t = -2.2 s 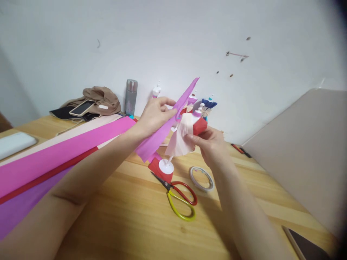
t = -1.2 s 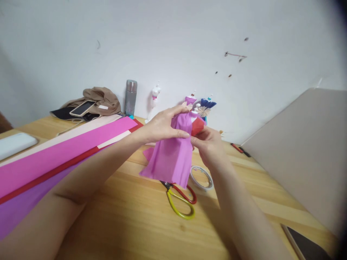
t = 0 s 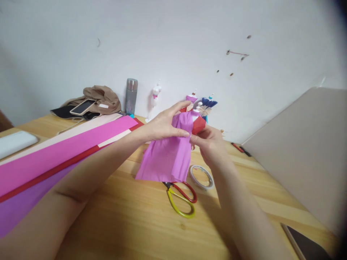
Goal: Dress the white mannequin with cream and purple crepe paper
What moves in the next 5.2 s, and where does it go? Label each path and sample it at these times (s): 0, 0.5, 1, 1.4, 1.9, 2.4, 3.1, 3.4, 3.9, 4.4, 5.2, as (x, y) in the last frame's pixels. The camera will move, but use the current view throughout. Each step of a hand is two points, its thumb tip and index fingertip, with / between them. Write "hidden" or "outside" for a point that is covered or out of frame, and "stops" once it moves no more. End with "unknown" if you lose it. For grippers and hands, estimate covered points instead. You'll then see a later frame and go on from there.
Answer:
white mannequin in cream and red paper dress: (196, 126) (196, 126) (196, 126) (193, 129) (189, 134) (186, 134) (185, 134) (185, 134) (184, 134) (197, 125) (197, 124)
light purple crepe paper piece: (169, 153) (169, 153) (169, 153) (167, 150) (147, 106) (108, 119) (106, 123) (106, 123) (118, 123) (163, 151) (162, 156)
long magenta crepe paper sheet: (62, 151) (62, 151) (62, 151) (62, 151) (62, 151) (62, 151) (62, 151) (50, 158) (68, 150) (93, 148) (87, 151)
left hand: (190, 136)/(196, 103) (191, 136)/(194, 103) (191, 136)/(196, 105) (185, 129)/(187, 118) (140, 86)/(149, 87) (151, 130)/(157, 121) (153, 120)/(146, 122) (140, 127)/(129, 126) (154, 108)/(149, 113) (187, 123)/(189, 129) (188, 128)/(197, 107)
right hand: (182, 134)/(187, 132) (181, 133)/(187, 132) (182, 133)/(187, 132) (183, 133)/(187, 132) (191, 131)/(197, 128) (188, 131)/(191, 128) (186, 132)/(190, 129) stops

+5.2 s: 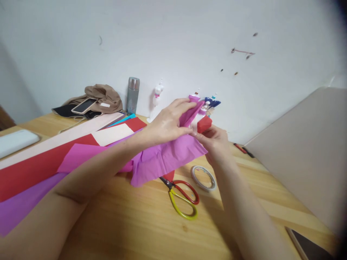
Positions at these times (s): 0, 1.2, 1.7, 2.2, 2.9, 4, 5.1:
white mannequin in cream and red paper dress: (201, 124) (187, 135) (187, 134) (187, 134) (188, 133) (190, 131) (192, 129)
light purple crepe paper piece: (165, 157) (104, 104) (117, 117) (113, 122) (106, 131) (104, 134) (104, 134)
long magenta crepe paper sheet: hidden (69, 151) (76, 150) (66, 157) (49, 170) stops
left hand: (191, 129)/(201, 107) (147, 90)/(155, 88) (141, 125)/(142, 127) unknown

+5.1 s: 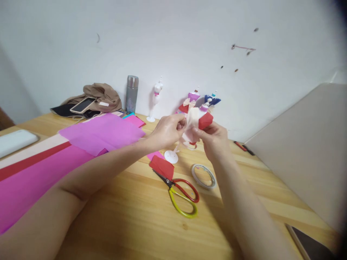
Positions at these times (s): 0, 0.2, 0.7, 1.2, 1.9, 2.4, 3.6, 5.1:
white mannequin in cream and red paper dress: (192, 127) (192, 127) (195, 122) (194, 125) (189, 129) (189, 130) (188, 126) (183, 127)
light purple crepe paper piece: (103, 133) (103, 133) (103, 133) (103, 133) (103, 133) (103, 133) (103, 133) (118, 138)
left hand: (184, 127)/(183, 130) (184, 126)/(183, 130) (182, 128)/(182, 130) (185, 127)/(181, 126) (133, 129)/(134, 127) (131, 134)/(137, 133) (188, 126)/(191, 119) (139, 126)/(136, 127)
right hand: (190, 128)/(194, 124) (190, 127)/(194, 124) (190, 126)/(194, 123) (192, 127)/(196, 123) (193, 128)/(197, 124) (193, 129)/(197, 123) (194, 125)/(194, 120) (155, 171)/(147, 167)

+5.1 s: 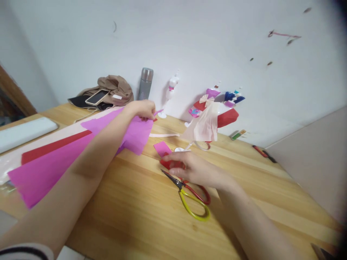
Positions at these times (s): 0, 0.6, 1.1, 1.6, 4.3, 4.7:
light purple crepe paper piece: (132, 131) (144, 123) (154, 139) hidden (142, 97) (169, 158)
left hand: (151, 121)/(148, 121) (168, 95)/(157, 105) unknown
right hand: (168, 168)/(160, 164) (166, 161)/(163, 155) (215, 181)/(164, 132) (203, 141)/(193, 140) (203, 140)/(205, 117) (183, 156)/(180, 156)

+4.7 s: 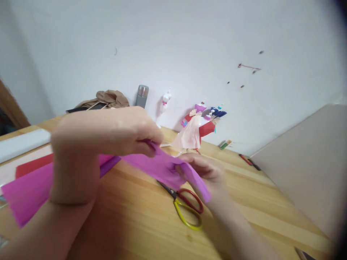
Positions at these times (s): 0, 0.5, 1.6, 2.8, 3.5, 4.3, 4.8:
light purple crepe paper piece: (163, 166) (162, 153) (170, 136) (147, 116) hidden hidden (133, 155)
left hand: (146, 149)/(137, 147) (162, 125)/(153, 125) (163, 113)/(157, 116) (137, 87)/(129, 99) unknown
right hand: (176, 166)/(173, 166) (178, 157)/(177, 148) (196, 143)/(188, 140) (190, 150)/(187, 160) (168, 174)/(166, 176) (165, 183)/(160, 149) (158, 184)/(158, 181)

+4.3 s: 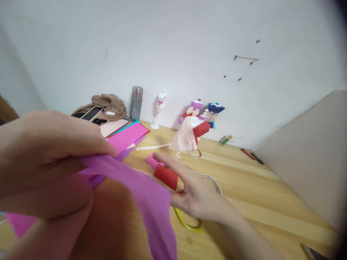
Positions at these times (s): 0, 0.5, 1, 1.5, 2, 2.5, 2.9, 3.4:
light purple crepe paper piece: hidden (128, 162) (138, 153) (159, 156) (176, 159) (163, 141) (174, 149) (164, 140)
right hand: (158, 191)/(152, 155) (153, 190)/(154, 187) (170, 154)/(177, 160) (194, 144)/(200, 148) (211, 144)/(212, 147) (208, 151)/(209, 145) (211, 146)/(206, 138) (201, 148)/(205, 145)

